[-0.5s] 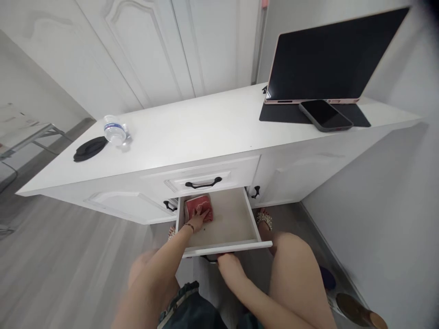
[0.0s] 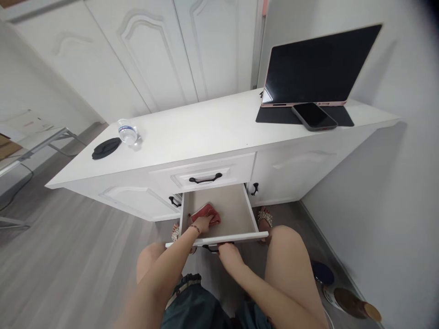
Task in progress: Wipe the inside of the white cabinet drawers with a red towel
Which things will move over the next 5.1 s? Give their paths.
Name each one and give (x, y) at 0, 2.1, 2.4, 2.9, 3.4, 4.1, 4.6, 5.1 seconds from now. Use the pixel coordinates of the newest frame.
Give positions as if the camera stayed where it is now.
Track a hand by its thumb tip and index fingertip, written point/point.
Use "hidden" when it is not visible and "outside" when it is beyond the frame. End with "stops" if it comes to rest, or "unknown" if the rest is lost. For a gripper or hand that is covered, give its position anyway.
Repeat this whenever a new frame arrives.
red towel with white lettering: (206, 216) (220, 197) (214, 202) (156, 244) (171, 232) (186, 221) (218, 213) (239, 215)
white drawer with black handle: (217, 240) (217, 240) (219, 240) (217, 243) (216, 233) (215, 221) stops
left hand: (206, 229)/(213, 216) (223, 206)/(225, 198) (207, 205)/(210, 200) (139, 251)/(144, 244) unknown
right hand: (223, 249)/(220, 249) (223, 251)/(218, 250) (225, 255)/(221, 251) (249, 236)/(247, 232) (247, 223)/(250, 220) (242, 212)/(247, 210) (255, 199)/(250, 206) (259, 196)/(252, 201)

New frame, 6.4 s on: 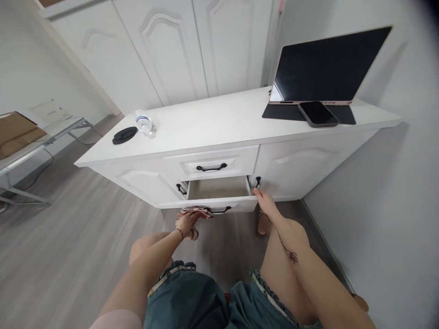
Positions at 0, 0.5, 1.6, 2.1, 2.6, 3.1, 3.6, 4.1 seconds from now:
red towel with white lettering: (194, 213) (193, 211) (245, 202) (204, 203) (187, 209) (198, 225) (205, 220) (205, 215)
white drawer with black handle: (218, 206) (218, 206) (213, 205) (220, 204) (216, 205) (215, 204) (216, 194) (215, 189)
left hand: (200, 224)/(205, 217) (188, 220)/(202, 213) (238, 211)/(248, 199) (200, 214)/(207, 199) (188, 225)/(192, 209) (200, 219)/(202, 218) (206, 211)/(209, 212) (203, 206)/(206, 207)
right hand: (255, 188)/(251, 196) (254, 189)/(251, 196) (257, 189)/(252, 192) (253, 191)/(252, 189) (223, 217)/(220, 212) (219, 213)/(218, 213) (218, 202)/(218, 201) (219, 193)/(217, 191)

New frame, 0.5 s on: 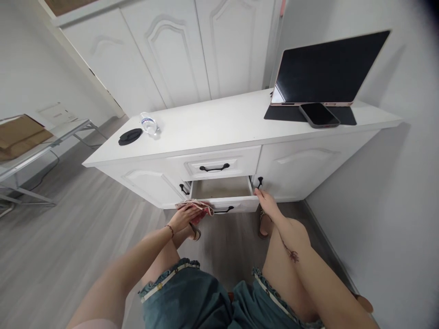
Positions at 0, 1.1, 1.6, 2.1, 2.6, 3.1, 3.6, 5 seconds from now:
red towel with white lettering: (196, 210) (248, 202) (207, 202) (191, 209) (201, 224) (208, 219) (208, 214) (220, 223)
white drawer with black handle: (221, 206) (216, 205) (223, 204) (219, 205) (219, 204) (220, 195) (219, 189) (213, 188)
left hand: (191, 220)/(205, 213) (241, 210)/(251, 198) (203, 213)/(210, 199) (191, 224)/(195, 208) (203, 218)/(205, 217) (209, 211)/(211, 212) (206, 206)/(209, 207) (209, 214)/(215, 211)
right hand: (256, 188)/(253, 196) (259, 188)/(254, 191) (256, 191)/(254, 188) (226, 216)/(223, 212) (222, 212)/(220, 212) (221, 202)/(220, 201) (221, 193)/(219, 191) (233, 218)/(232, 214)

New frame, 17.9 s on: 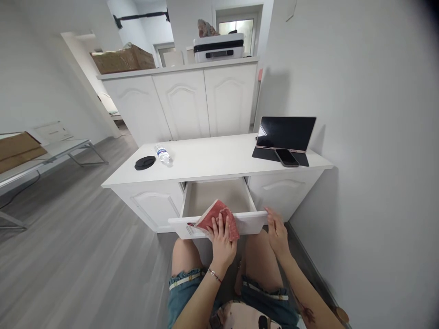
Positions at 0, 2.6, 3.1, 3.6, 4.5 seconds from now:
red towel with white lettering: (217, 220) (209, 229) (239, 223) (245, 218) (182, 221)
left hand: (231, 235)/(228, 216) (209, 243)/(215, 228) (240, 238)/(248, 225) (250, 235)/(257, 217) (188, 234)/(187, 217)
right hand: (271, 218)/(265, 209) (272, 209)/(263, 213) (271, 208)/(263, 213) (272, 208)/(264, 214) (267, 212)/(263, 214)

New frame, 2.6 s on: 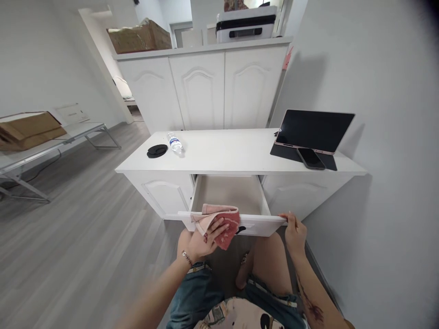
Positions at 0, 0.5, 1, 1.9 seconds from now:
red towel with white lettering: (218, 225) (250, 223) (258, 219) (192, 215)
left hand: (217, 239)/(225, 225) (250, 238)/(261, 226) (263, 238)/(272, 220) (197, 228)/(197, 211)

